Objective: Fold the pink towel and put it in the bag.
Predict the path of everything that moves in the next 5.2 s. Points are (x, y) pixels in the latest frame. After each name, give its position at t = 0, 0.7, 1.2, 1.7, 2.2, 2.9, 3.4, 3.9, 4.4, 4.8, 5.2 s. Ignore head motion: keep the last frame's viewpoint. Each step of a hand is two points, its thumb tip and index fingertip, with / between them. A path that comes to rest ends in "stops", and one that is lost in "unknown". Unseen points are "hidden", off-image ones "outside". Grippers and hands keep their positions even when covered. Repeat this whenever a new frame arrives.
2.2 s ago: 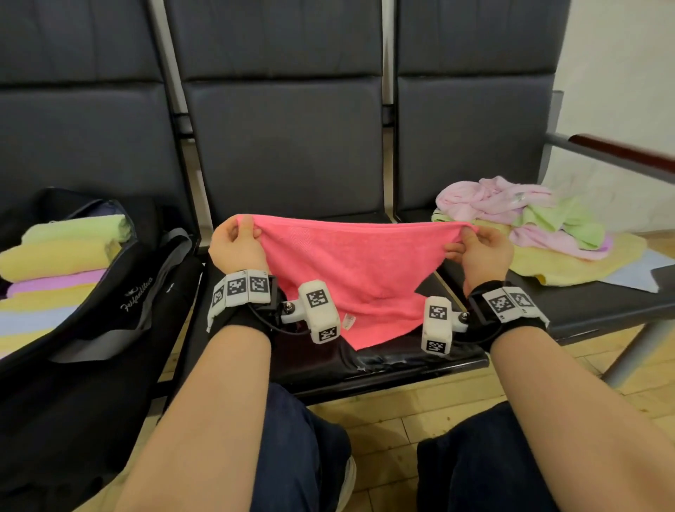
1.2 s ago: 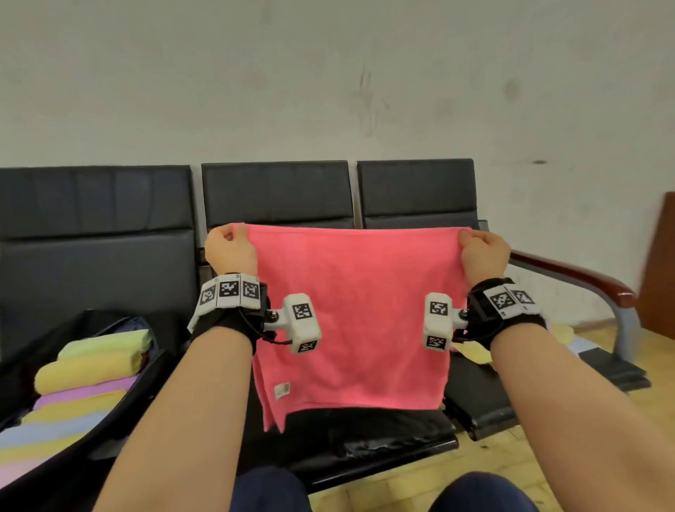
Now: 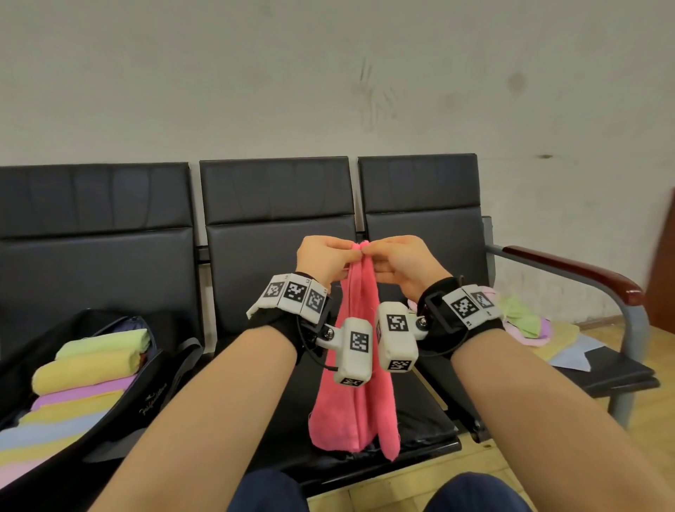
bright coral-pink towel: (359, 354) (358, 358) (352, 350) (340, 352) (335, 332) (357, 333) (312, 286) (309, 368) (311, 379) stops
left hand: (362, 255)/(359, 250) (367, 262)/(357, 251) (339, 263)/(347, 254) (313, 250)/(322, 239) (287, 236)/(295, 223) (281, 204)/(289, 197) (271, 233)/(274, 219) (275, 403)/(281, 394) (282, 419)/(286, 419) (289, 419)/(287, 420) (287, 427)/(290, 419)
right hand: (363, 248)/(358, 252) (381, 278)/(346, 259) (361, 275)/(362, 255) (358, 295)/(352, 277) (367, 273)/(373, 268) (394, 205)/(409, 207) (346, 239)/(359, 237) (351, 394)/(351, 383) (355, 406)/(358, 404) (355, 398)/(355, 401) (354, 409)/(353, 398)

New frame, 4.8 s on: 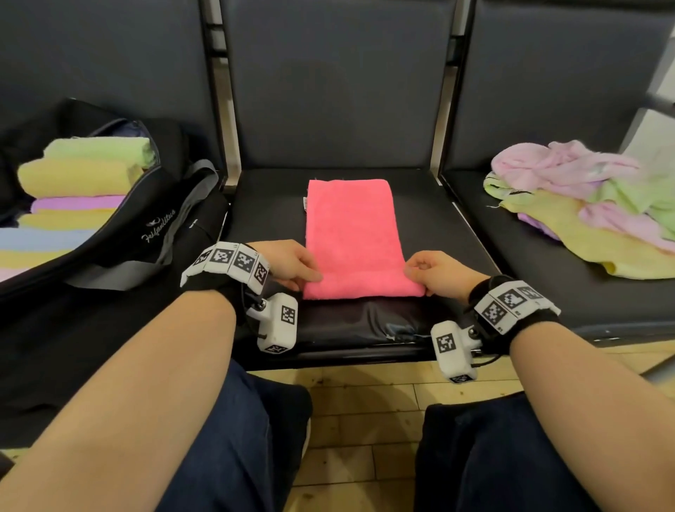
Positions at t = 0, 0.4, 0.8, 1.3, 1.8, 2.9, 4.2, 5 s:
bright coral-pink towel: (355, 240) (355, 243) (355, 241) (355, 240) (359, 256) (361, 261) (364, 266) (371, 280)
left hand: (320, 280)/(317, 280) (317, 288)/(322, 281) (321, 283)/(325, 287) (320, 283)/(326, 276) (324, 280)/(327, 279) (331, 272)/(327, 268) (332, 277)/(335, 263) (330, 278)/(341, 279)
right hand: (406, 272)/(405, 275) (402, 283)/(402, 271) (405, 288)/(401, 287) (407, 287)/(399, 277) (410, 273)/(402, 272) (408, 272)/(394, 267) (407, 271)/(401, 268) (407, 270)/(395, 272)

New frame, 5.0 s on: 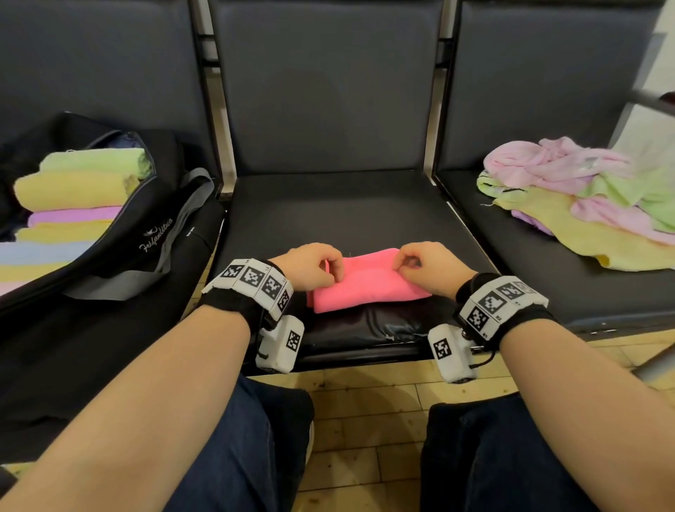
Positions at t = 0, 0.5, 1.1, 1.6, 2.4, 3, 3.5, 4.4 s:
bright coral-pink towel: (368, 281) (367, 275) (371, 293) (370, 283) (373, 243) (366, 251) (324, 201) (77, 152)
left hand: (327, 280)/(338, 281) (322, 295)/(330, 272) (329, 273)/(331, 278) (347, 278)/(329, 274) (314, 256)/(322, 224) (324, 241)/(318, 231) (268, 184)/(264, 172) (7, 124)/(18, 135)
right hand: (403, 269)/(392, 272) (402, 286)/(393, 258) (401, 267)/(407, 276) (393, 270)/(397, 273) (418, 270)/(412, 235) (414, 248)/(414, 235) (388, 206)/(383, 187) (127, 142)/(127, 132)

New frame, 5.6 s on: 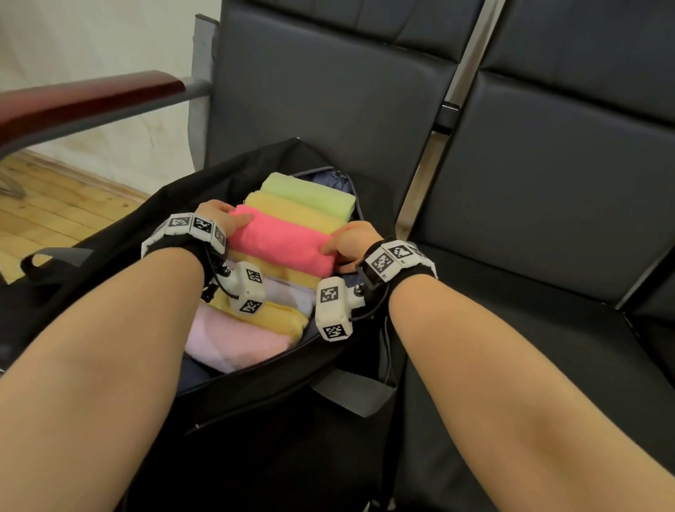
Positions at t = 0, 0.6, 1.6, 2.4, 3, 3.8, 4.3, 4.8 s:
bright coral-pink towel: (283, 242) (325, 269) stops
pale pink towel: outside outside outside outside outside outside outside (670, 389)
left hand: (250, 211)/(235, 213) (358, 215)/(344, 213) outside outside outside outside outside outside/(669, 334)
right hand: (318, 249)/(323, 242) (436, 224)/(438, 221) outside outside outside outside outside outside

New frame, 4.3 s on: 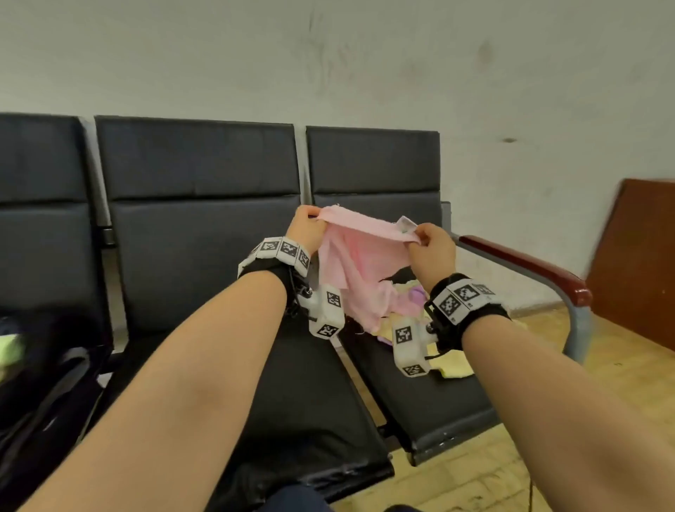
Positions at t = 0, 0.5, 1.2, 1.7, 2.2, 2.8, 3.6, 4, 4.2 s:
pale pink towel: (361, 259) (287, 348) (293, 392) (286, 385) (284, 395) (282, 372) (272, 400) (263, 372) (256, 373)
left hand: (332, 212)/(326, 216) (223, 321)/(225, 320) (255, 386)/(262, 367) (238, 375)/(248, 360) (244, 371)/(251, 370) (203, 348)/(209, 351) (250, 376)/(255, 371) (204, 346)/(208, 342) (172, 341)/(175, 338)
right hand: (412, 240)/(405, 235) (310, 314)/(301, 308) (258, 367)/(266, 362) (277, 358)/(276, 362) (261, 376)/(263, 378) (323, 360)/(323, 360) (253, 363)/(255, 363) (294, 375)/(293, 376) (302, 367)/(304, 369)

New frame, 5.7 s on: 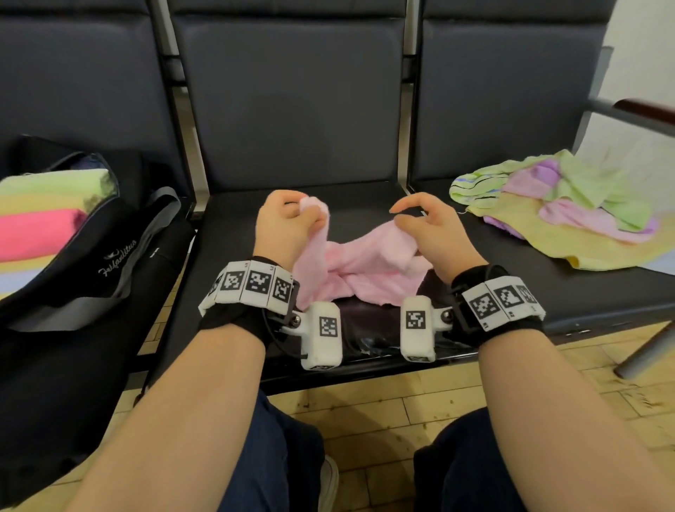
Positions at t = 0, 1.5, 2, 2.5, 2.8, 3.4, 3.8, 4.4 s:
pale pink towel: (361, 264) (362, 271) (354, 270) (350, 261) (347, 254) (366, 240) (347, 260) (346, 265)
left hand: (318, 203)/(312, 198) (353, 219)/(360, 220) (347, 227)/(353, 223) (334, 207)/(343, 202) (313, 193)/(323, 184) (267, 174)/(271, 169) (218, 197)/(224, 193) (221, 204)/(225, 203)
right hand: (400, 221)/(389, 214) (363, 220)/(360, 218) (363, 244)/(343, 227) (366, 214)/(374, 215) (363, 222)/(361, 228) (457, 200)/(449, 195) (456, 217)/(458, 235) (469, 228)/(461, 219)

